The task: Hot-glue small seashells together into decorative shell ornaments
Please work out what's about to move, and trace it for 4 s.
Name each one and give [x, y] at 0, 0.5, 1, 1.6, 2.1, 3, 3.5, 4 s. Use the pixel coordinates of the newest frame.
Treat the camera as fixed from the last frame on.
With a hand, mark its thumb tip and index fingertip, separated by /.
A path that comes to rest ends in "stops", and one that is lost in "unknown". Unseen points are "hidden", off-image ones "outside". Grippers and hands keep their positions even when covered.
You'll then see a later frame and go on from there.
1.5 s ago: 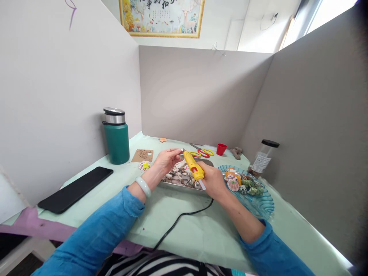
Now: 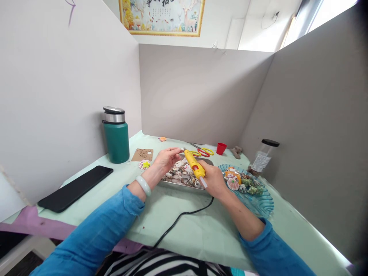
yellow hot glue gun: [194, 164] [201, 160] [194, 174] stops
small seashell ornament: [182, 150] [181, 148] [180, 148] [179, 148] [182, 153] [188, 155] stops
left hand: [181, 150]/[180, 149] [180, 149]/[179, 148] [178, 149]/[178, 149] [178, 149]/[177, 148] [182, 151]/[180, 151] [188, 155]/[186, 155] stops
right hand: [199, 173]/[194, 167] [203, 167]/[202, 164] [198, 177]/[201, 173] [183, 169]/[182, 167] [195, 154]/[194, 154] [194, 156]/[192, 158] stops

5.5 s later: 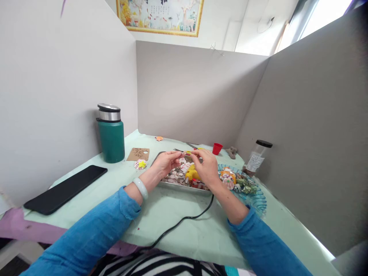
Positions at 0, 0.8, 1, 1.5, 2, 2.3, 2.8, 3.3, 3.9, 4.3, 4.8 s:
yellow hot glue gun: [192, 174] [195, 171] [203, 155] [208, 144] [206, 145] [208, 145] [203, 146] [204, 147] [210, 147] [206, 154] [203, 156]
small seashell ornament: [183, 154] [182, 151] [181, 150] [189, 155] [191, 157] [194, 157] [193, 160] [189, 156] [182, 151] stops
left hand: [182, 153]/[182, 154] [179, 151]/[177, 151] [179, 151]/[177, 150] [186, 157]/[185, 156] [189, 159]/[188, 159] [190, 160]/[189, 160] [189, 163]/[190, 163] [187, 159]/[188, 155] [182, 153]/[182, 151] [180, 152]/[180, 150] [181, 153]/[179, 152]
right hand: [192, 154]/[190, 155] [199, 177]/[198, 173] [200, 160]/[199, 157] [196, 156]/[197, 148] [194, 157]/[196, 150] [195, 158]/[198, 149] [193, 160]/[195, 149] [195, 157]/[196, 151] [204, 155]/[200, 155] [202, 163]/[198, 164] [200, 165]/[198, 170]

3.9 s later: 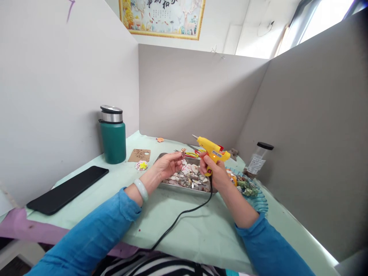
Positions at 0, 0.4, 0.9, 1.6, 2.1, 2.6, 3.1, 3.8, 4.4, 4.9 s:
yellow hot glue gun: [212, 150] [208, 156] [205, 158] stops
right hand: [206, 157]/[202, 157] [204, 165]/[199, 166] [201, 167]/[199, 171] stops

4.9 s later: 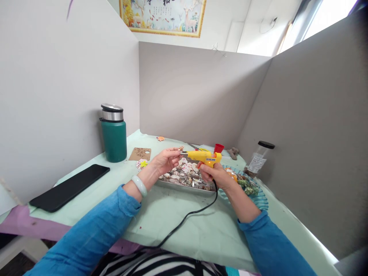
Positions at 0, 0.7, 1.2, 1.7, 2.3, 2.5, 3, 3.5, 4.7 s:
yellow hot glue gun: [205, 157] [204, 158] [195, 170] [191, 176] stops
small seashell ornament: [181, 149] [180, 148] [169, 140] [167, 139] [168, 139] [168, 140] [172, 144] [184, 155] [184, 159]
small seashell: hidden hidden hidden hidden [165, 161] [170, 159] [180, 155] [186, 155] hidden
left hand: [182, 153]/[178, 153] [182, 152]/[178, 152] [171, 145]/[168, 144] [170, 143]/[167, 141] [170, 144]/[168, 142] [171, 144]/[169, 143] [174, 148]/[173, 146] [185, 158]/[184, 156] [187, 160]/[186, 159]
right hand: [200, 166]/[198, 168] [200, 166]/[198, 168] [198, 177]/[199, 173] [168, 166]/[167, 167] [167, 166]/[168, 168] [168, 170]/[168, 170] [181, 156]/[182, 157] [189, 160]/[188, 157] [189, 163]/[187, 162]

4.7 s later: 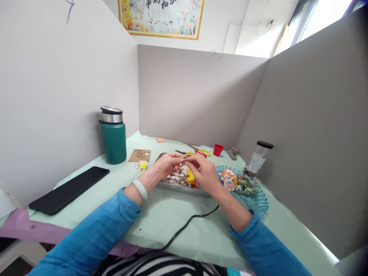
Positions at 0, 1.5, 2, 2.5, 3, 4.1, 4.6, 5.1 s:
right hand: [188, 164]/[186, 163] [191, 162]/[190, 163] [193, 158]/[194, 153] [189, 164]/[186, 162] [189, 165]/[185, 162] [188, 162]/[186, 163] [191, 160]/[192, 161] [195, 157]/[195, 158]

